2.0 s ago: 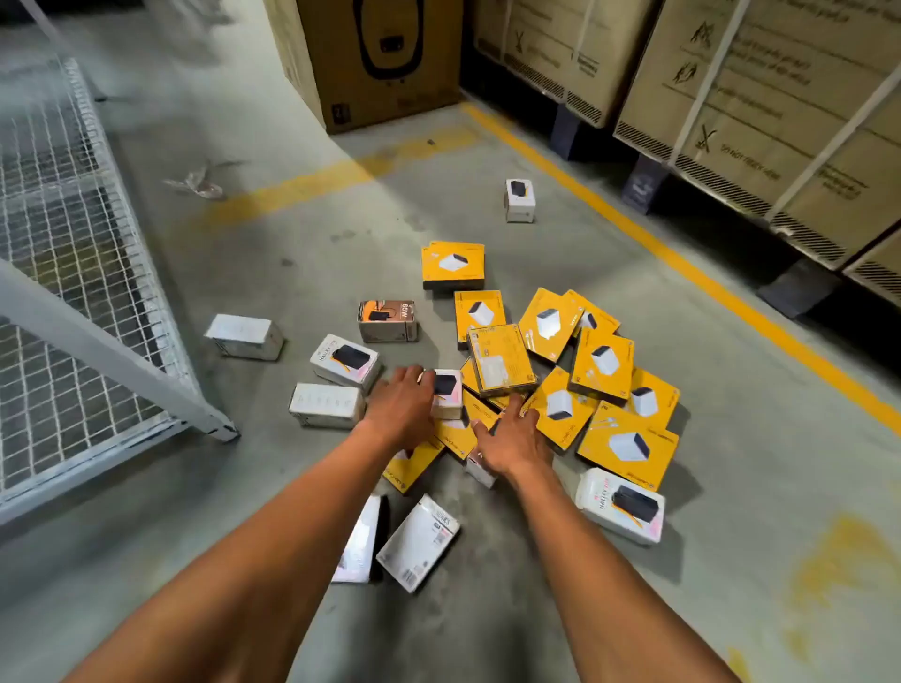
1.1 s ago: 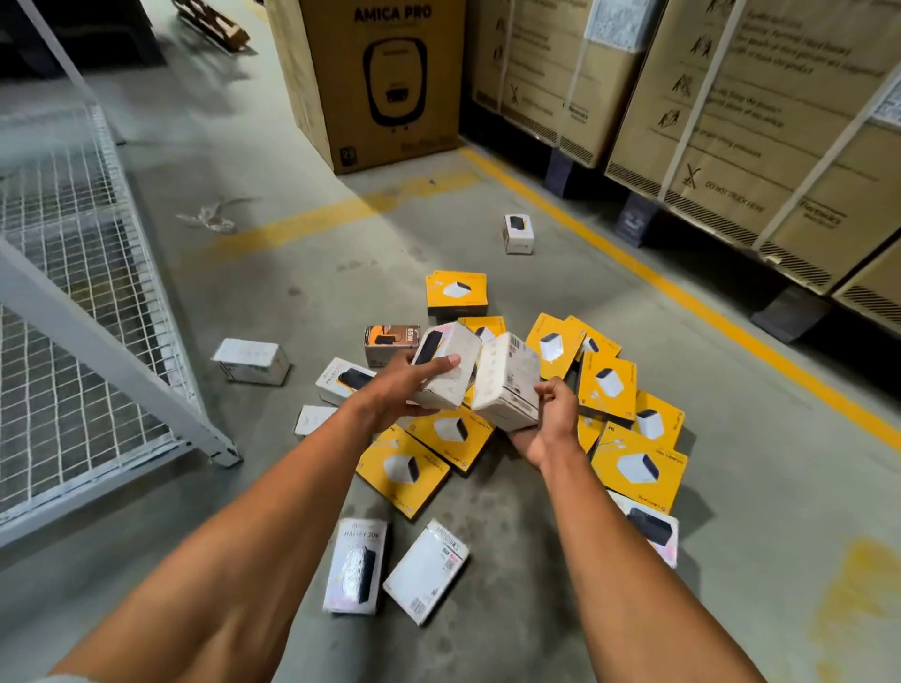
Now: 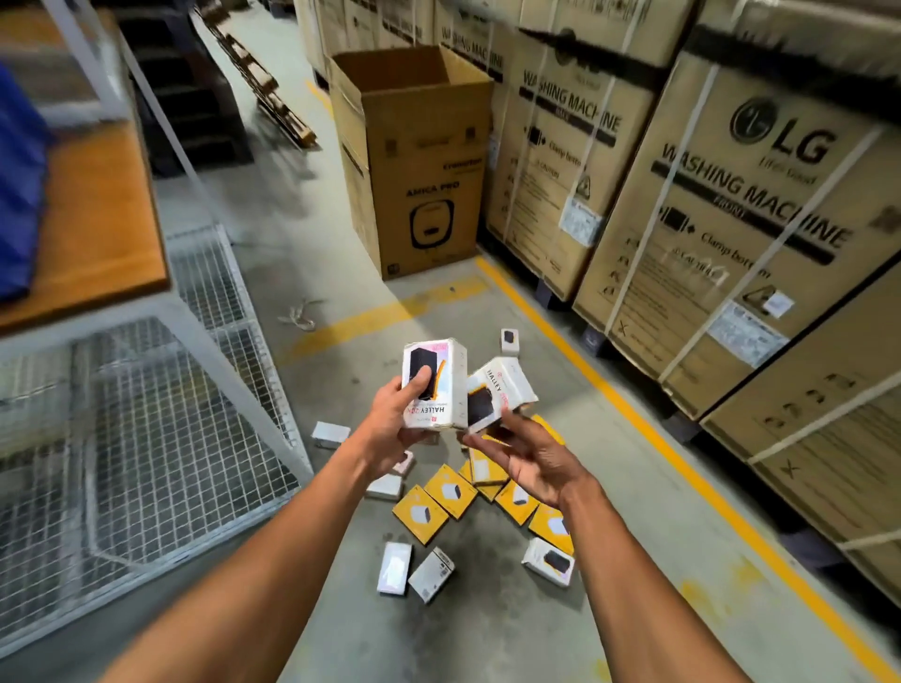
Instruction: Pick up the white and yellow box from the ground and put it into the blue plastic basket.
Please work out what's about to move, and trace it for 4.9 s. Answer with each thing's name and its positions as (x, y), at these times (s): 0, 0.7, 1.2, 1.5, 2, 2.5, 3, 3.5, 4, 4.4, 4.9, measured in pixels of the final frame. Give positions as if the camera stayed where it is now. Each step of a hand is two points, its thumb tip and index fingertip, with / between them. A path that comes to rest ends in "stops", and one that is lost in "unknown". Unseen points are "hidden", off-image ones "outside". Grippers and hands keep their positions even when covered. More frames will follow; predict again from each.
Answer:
white charger box: (434, 383) (191, 128) outside outside outside stops
white charger box: (497, 393) (338, 144) (118, 2) outside outside stops
left hand: (436, 374)/(440, 386) outside outside outside outside outside (222, 244)/(229, 256) (373, 348)/(382, 354) (411, 415)/(415, 414) (418, 484)/(415, 474) (414, 524)/(407, 509)
right hand: (495, 413)/(480, 412) outside/(273, 24) outside outside outside outside (389, 288)/(369, 277) (518, 380)/(509, 367) (492, 451)/(493, 438) (454, 522)/(460, 508) (436, 551)/(451, 534)

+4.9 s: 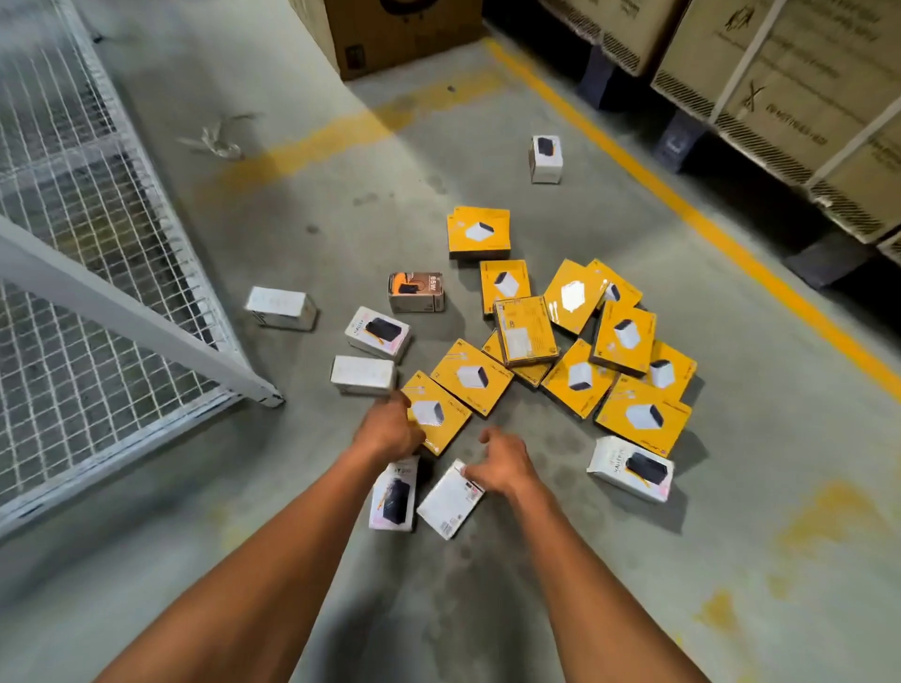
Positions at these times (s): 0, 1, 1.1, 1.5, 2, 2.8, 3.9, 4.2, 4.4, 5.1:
flat yellow box: (432, 413) (434, 406) (436, 407) (412, 365) (152, 3) hidden hidden hidden hidden hidden
white charger box: (452, 499) (449, 481) (452, 475) (464, 445) (546, 95) hidden hidden hidden hidden hidden
left hand: (420, 434)/(407, 411) (452, 441)/(424, 384) (459, 440)/(426, 391) (425, 369)/(411, 364) outside/(276, 149) unknown
right hand: (459, 473)/(482, 443) (432, 501)/(467, 425) (431, 485)/(481, 422) (464, 420)/(470, 418) outside/(472, 95) unknown

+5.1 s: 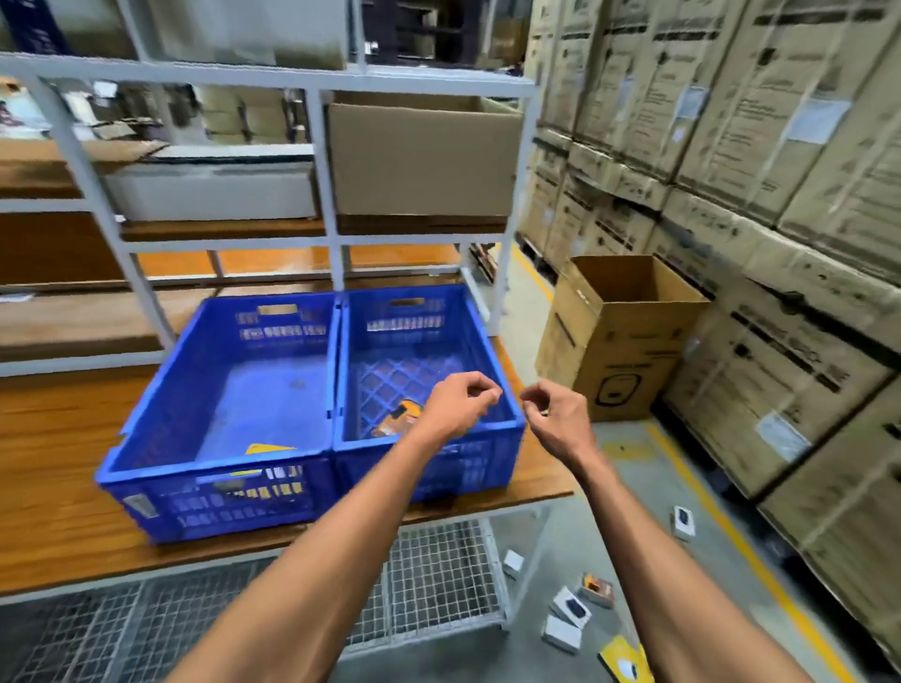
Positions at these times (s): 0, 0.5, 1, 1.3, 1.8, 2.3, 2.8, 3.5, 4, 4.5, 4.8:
white charger box: (562, 634) (562, 634) (562, 634) (562, 634) (562, 634) (562, 634) (565, 635) (595, 634) (651, 586) (698, 493) (702, 464)
white charger box: outside outside outside outside outside outside outside (618, 679) (674, 628) (736, 545) (737, 501)
left hand: (496, 399)/(499, 403) (662, 554)/(656, 560) (703, 641)/(709, 647) (706, 633)/(706, 635) (667, 643)/(666, 645) outside (565, 655)/(573, 633) (602, 644)/(586, 621) (664, 592)/(642, 562) (721, 502)/(687, 471) (727, 474)/(690, 443)
right hand: (530, 410)/(523, 406) (726, 576)/(718, 567) outside outside (726, 679)/(720, 667) outside outside (623, 664)/(655, 666) (691, 614)/(704, 599) (771, 539)/(783, 519) (782, 512)/(809, 494)

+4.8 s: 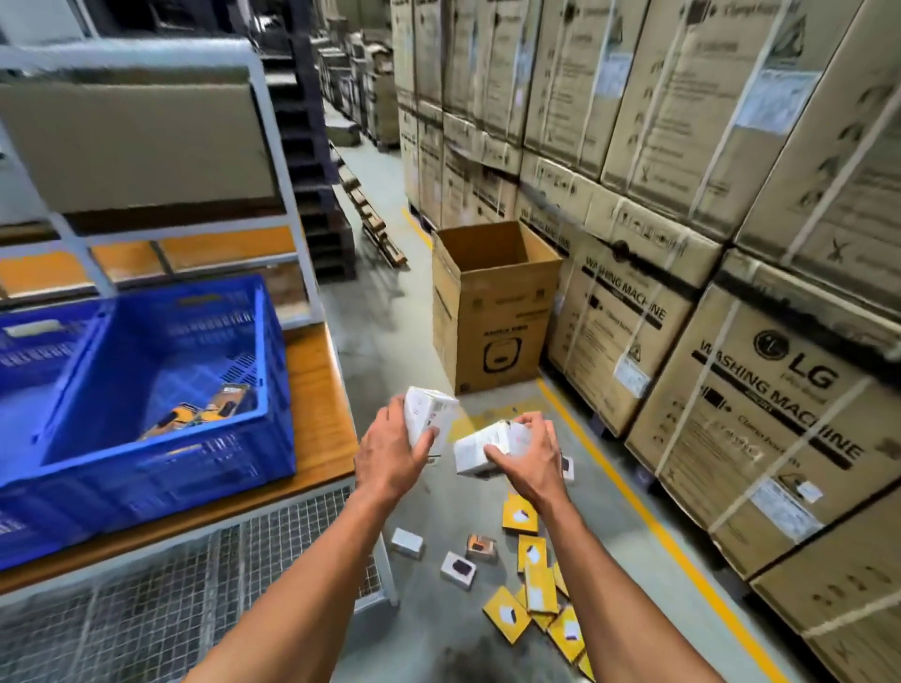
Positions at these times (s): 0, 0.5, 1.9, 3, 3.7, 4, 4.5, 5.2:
white charger box: (429, 420) (320, 394) (76, 356) (138, 413) stops
white charger box: (489, 446) (412, 404) (176, 338) (228, 392) stops
left hand: (434, 426)/(407, 402) (326, 392)/(292, 376) (30, 349)/(71, 344) (103, 361)/(116, 368) (366, 432)/(362, 441) (424, 472)/(425, 479) (483, 489)/(488, 494) (522, 505)/(526, 507)
right hand: (489, 452)/(513, 430) (405, 408)/(441, 386) (132, 308)/(167, 310) (212, 348)/(212, 346) (405, 442)/(397, 439) (494, 494)/(486, 490) (555, 524)/(547, 518) (577, 547)/(571, 540)

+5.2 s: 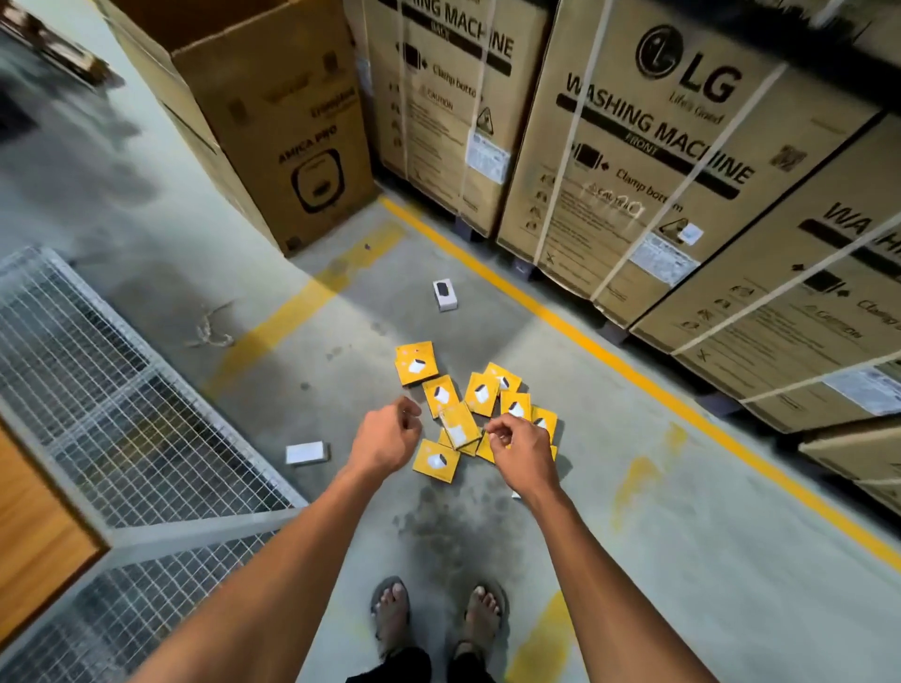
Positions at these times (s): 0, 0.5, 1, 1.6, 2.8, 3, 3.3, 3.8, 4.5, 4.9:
flat yellow box: (436, 460) (436, 460) (440, 462) (443, 464) (394, 384) (379, 385) (298, 437) outside hidden outside
flat yellow box: (459, 424) (459, 424) (456, 423) (459, 422) (516, 366) (479, 373) (343, 447) outside hidden outside
left hand: (414, 421)/(420, 419) (434, 463)/(433, 453) (432, 479)/(433, 438) (435, 483)/(436, 445) (395, 428)/(414, 417) (354, 446)/(364, 414) (235, 516)/(234, 461) unknown
right hand: (498, 438)/(487, 433) (472, 451)/(469, 442) (445, 441)/(465, 414) (447, 427)/(474, 411) (577, 386)/(514, 376) (543, 397)/(484, 388) (381, 471)/(303, 480) outside unknown

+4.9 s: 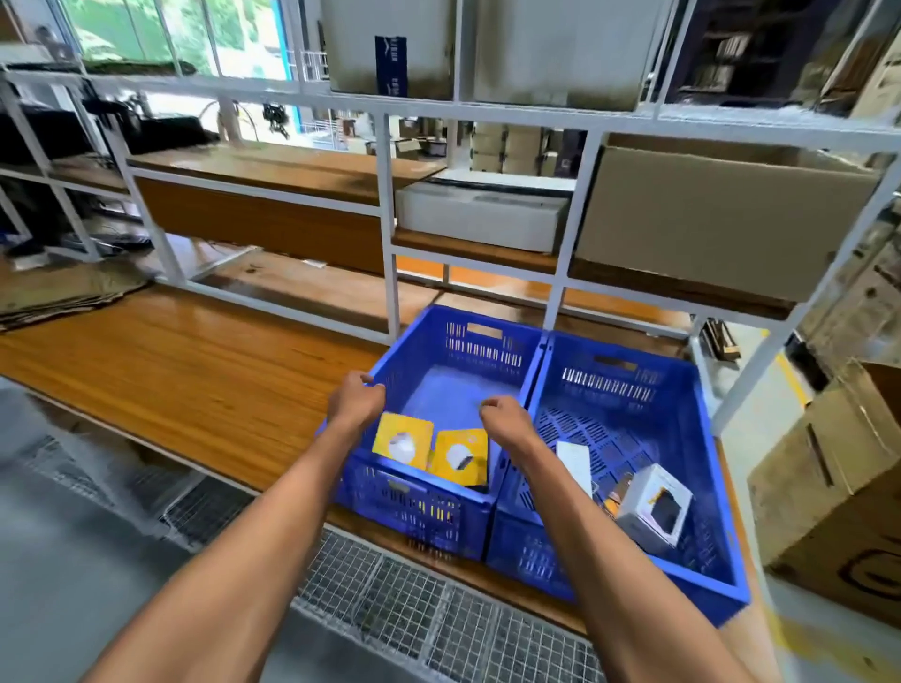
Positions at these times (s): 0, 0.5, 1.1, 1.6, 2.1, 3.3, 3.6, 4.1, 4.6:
left hand: (380, 388)/(374, 382) (471, 454)/(478, 455) outside outside outside outside outside outside outside
right hand: (492, 422)/(486, 431) (508, 448)/(491, 441) outside outside outside outside outside outside outside

